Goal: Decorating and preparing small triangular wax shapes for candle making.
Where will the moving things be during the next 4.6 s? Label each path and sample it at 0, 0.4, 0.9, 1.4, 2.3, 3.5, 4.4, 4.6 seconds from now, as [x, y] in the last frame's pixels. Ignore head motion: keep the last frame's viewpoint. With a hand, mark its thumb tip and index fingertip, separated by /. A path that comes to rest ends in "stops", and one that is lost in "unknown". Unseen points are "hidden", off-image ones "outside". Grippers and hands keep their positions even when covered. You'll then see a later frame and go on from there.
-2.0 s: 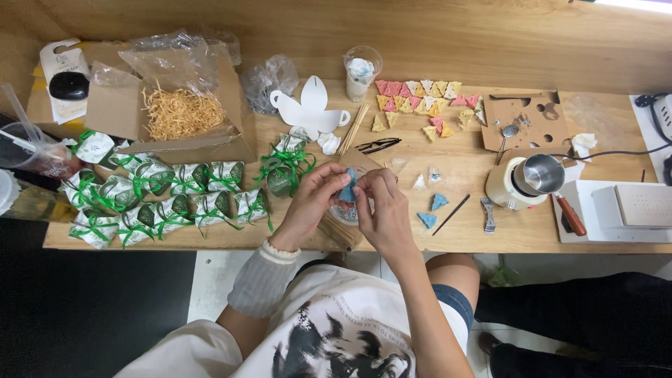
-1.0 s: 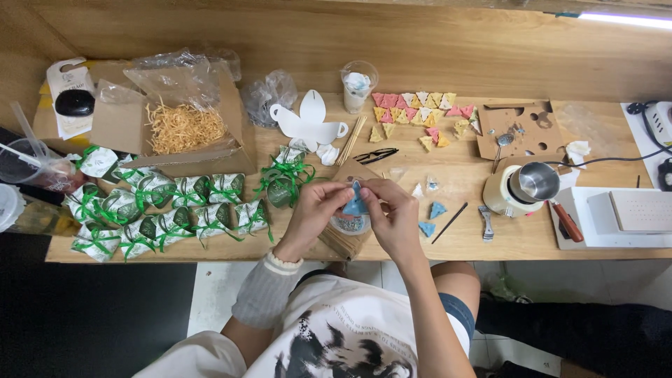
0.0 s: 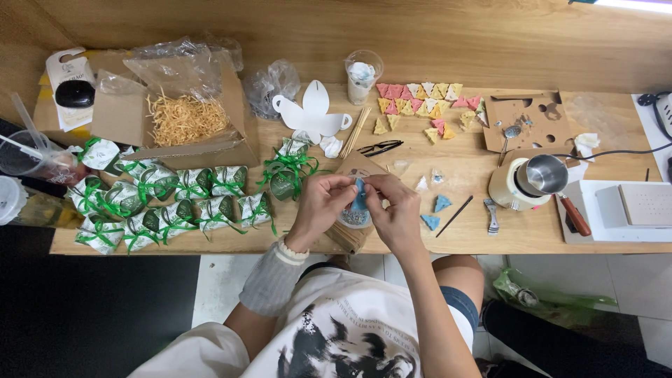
blue triangular wax piece: [358, 195] [354, 184] [352, 193] [351, 188] [348, 187] [334, 179] stops
small clear plastic mold: [358, 191] [354, 182] [353, 187] [354, 184] [349, 185] [335, 178] stops
wooden skewer: hidden hidden hidden hidden hidden [400, 205] [428, 166] [424, 158]
left hand: [356, 189]/[360, 187] [350, 176]/[349, 181] [346, 169]/[365, 173] [344, 169]/[356, 178] [341, 165]/[360, 178] [319, 161]/[336, 167] [319, 167]/[334, 167] [318, 169]/[332, 163]
right hand: [367, 186]/[366, 181] [361, 190]/[363, 178] [357, 185]/[359, 184] [364, 181]/[363, 183] [393, 172]/[386, 172] [408, 201]/[409, 201] [423, 180]/[424, 172] [425, 174]/[421, 170]

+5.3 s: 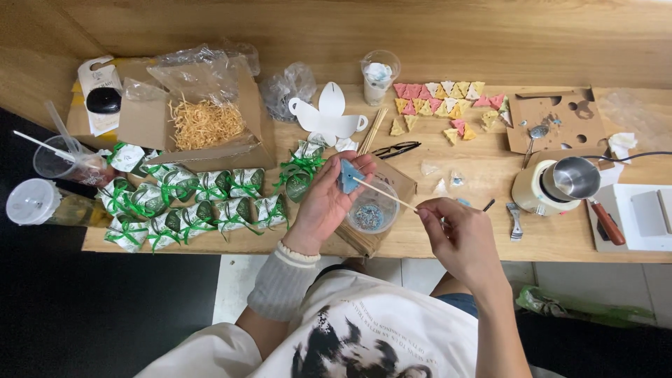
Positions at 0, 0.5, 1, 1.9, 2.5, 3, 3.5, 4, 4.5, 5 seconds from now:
blue triangular wax piece: [350, 176] [349, 178] [354, 178] [356, 181] [356, 178] [356, 186] [354, 189] [354, 177] [357, 179] [357, 173]
wooden skewer: [404, 204] [419, 196] [412, 215] [406, 222] [404, 225] [404, 213] [403, 194] [432, 204] [410, 204] [379, 225]
left hand: [336, 162]/[353, 155] [333, 163]/[351, 156] [340, 163]/[358, 156] [339, 163]/[357, 162] [338, 161]/[360, 161] [345, 166]/[367, 168] [350, 166]/[371, 175] [344, 155]/[365, 164] stops
right hand: [422, 210]/[422, 210] [428, 208]/[429, 204] [389, 202]/[395, 205] [383, 201]/[389, 206] [383, 204]/[392, 206] [381, 193]/[390, 195] [382, 181]/[391, 180] [389, 187]/[397, 187] [380, 191]/[388, 192] [362, 197]/[370, 202]

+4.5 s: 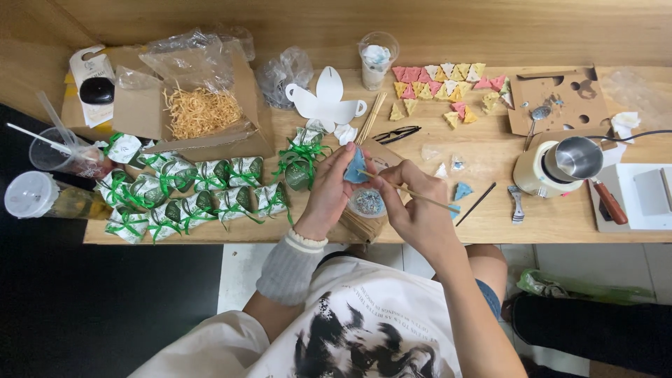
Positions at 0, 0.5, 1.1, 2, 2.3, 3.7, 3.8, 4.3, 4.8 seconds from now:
blue triangular wax piece: [356, 169] [356, 163] [357, 162] [343, 146] [341, 145] [367, 132] [391, 128] [489, 154] [509, 149]
small clear plastic mold: [356, 168] [356, 162] [357, 161] [343, 146] [342, 145] [349, 149] [338, 154] [295, 173] [337, 130]
wooden skewer: [411, 193] [379, 215] [374, 209] [363, 173] [361, 172] [384, 160] [407, 156] [494, 174] [512, 168]
left hand: [346, 146]/[365, 154] [343, 143]/[362, 150] [341, 142]/[365, 147] [322, 128]/[341, 129] [320, 125]/[340, 129] [329, 134]/[350, 133] [318, 136]/[339, 137] [276, 156]/[296, 158] [349, 138]/[353, 123]
right hand: [380, 181]/[388, 182] [362, 187]/[370, 192] [365, 195]/[368, 189] [364, 182]/[357, 175] [360, 181]/[353, 177] [385, 172]/[376, 169] [408, 168]/[399, 163] [493, 178]/[488, 180] [511, 173]/[504, 176]

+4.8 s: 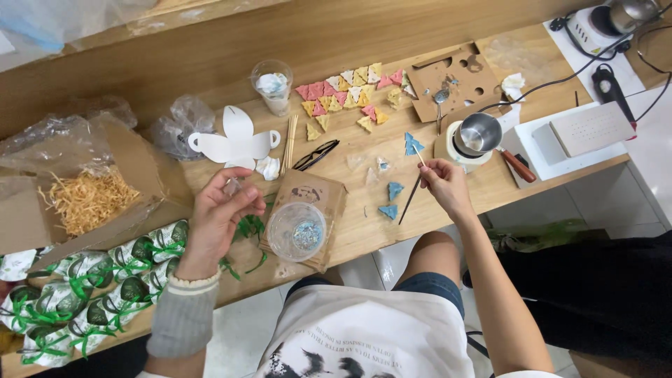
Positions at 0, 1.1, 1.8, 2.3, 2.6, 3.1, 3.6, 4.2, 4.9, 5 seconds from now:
blue triangular wax piece: [413, 145] [445, 110] [438, 105] [454, 93] [454, 93] [454, 93] [454, 93] [454, 93] [454, 93] [452, 98]
small clear plastic mold: [234, 188] hidden hidden [434, 101] [425, 87] [299, 137] hidden hidden [232, 261] [222, 273]
wooden skewer: [422, 161] [454, 113] [453, 113] [465, 107] [475, 110] [384, 164] [326, 222] [321, 223] [443, 105] [441, 107]
left hand: [249, 192]/[250, 175] [444, 117]/[450, 101] [442, 111]/[444, 100] [437, 110]/[438, 99] [436, 102]/[434, 95] [323, 149]/[314, 145] [307, 241]/[302, 236] [290, 245]/[285, 244] [256, 258]/[229, 246] [250, 266]/[222, 256]
right hand: [422, 166]/[418, 169] [463, 113]/[462, 116] [467, 116]/[461, 117] [482, 110]/[474, 110] [491, 113]/[484, 114] [404, 160]/[395, 158] [339, 215]/[333, 214] [341, 213]/[336, 213] [447, 121]/[456, 96] [440, 124]/[452, 101]

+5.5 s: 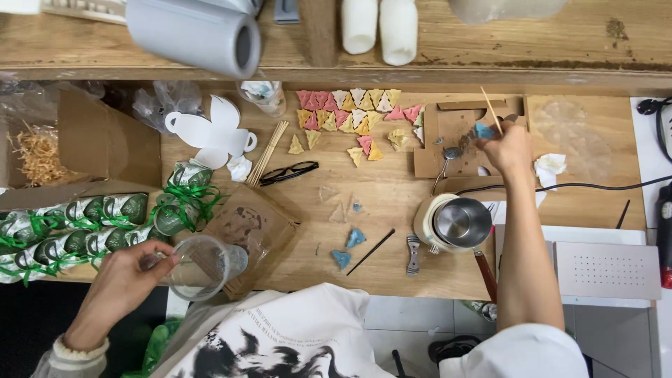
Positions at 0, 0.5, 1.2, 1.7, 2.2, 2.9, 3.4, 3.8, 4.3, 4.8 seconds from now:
blue triangular wax piece: [483, 132] [328, 228] [399, 221] [405, 223] [336, 223] [226, 248] [220, 253] [235, 257] stops
small clear plastic mold: [152, 260] [264, 201] [330, 206] [342, 202] [283, 205] [204, 231] [198, 233] [195, 233] [215, 226] [211, 236]
wooden skewer: [492, 113] [328, 212] [468, 133] [506, 140] [472, 225] [241, 222] [212, 213] [220, 259] [236, 243] [240, 249]
clear plastic cup with blue wax scraps: [204, 267] [314, 217] [383, 223] [394, 219] [336, 219] [232, 243] [209, 248] [217, 260] stops
left hand: [177, 260]/[170, 259] [290, 206]/[286, 207] [358, 210]/[351, 212] [369, 209]/[364, 210] [311, 209]/[309, 207] [224, 234]/[225, 229] [175, 212]/[210, 217] [183, 219]/[206, 210] [222, 240]/[236, 216] [222, 251]/[229, 222]
right hand: [471, 144]/[486, 133] [340, 240]/[339, 195] [476, 150]/[476, 141] [471, 169]/[475, 168] [429, 238]/[423, 243] [238, 247]/[240, 240] [224, 236]/[228, 226] [239, 268]/[243, 260] [257, 256]/[256, 251] [256, 257]/[252, 251]

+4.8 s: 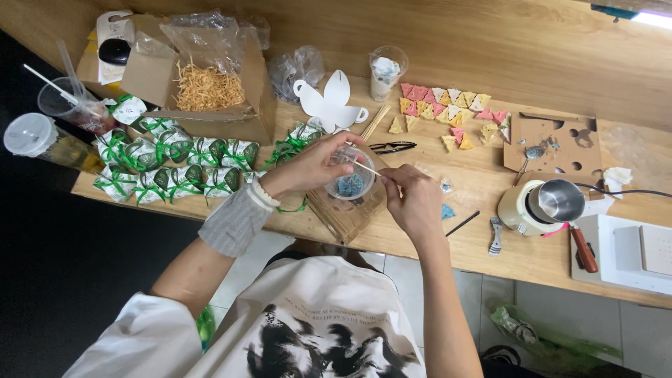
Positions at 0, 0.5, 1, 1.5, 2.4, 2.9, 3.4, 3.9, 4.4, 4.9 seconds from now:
wooden skewer: [370, 170] [367, 163] [369, 170] [375, 168] [384, 172] [381, 163] [370, 163] [365, 162] stops
left hand: [352, 170]/[365, 145] [354, 171]/[367, 141] [355, 174]/[369, 141] [354, 179]/[369, 143] [354, 179]/[370, 143] [341, 137]/[361, 133] [350, 138]/[363, 140] [348, 135]/[358, 142] [356, 142]/[359, 146] [354, 139]/[356, 143]
right hand: [385, 178]/[380, 174] [392, 176]/[386, 173] [390, 179]/[385, 174] [395, 179]/[391, 173] [402, 182]/[396, 174] [403, 174]/[401, 169] [395, 175]/[389, 171] [394, 178]/[381, 173] [390, 181]/[381, 178] [389, 179]/[384, 179]

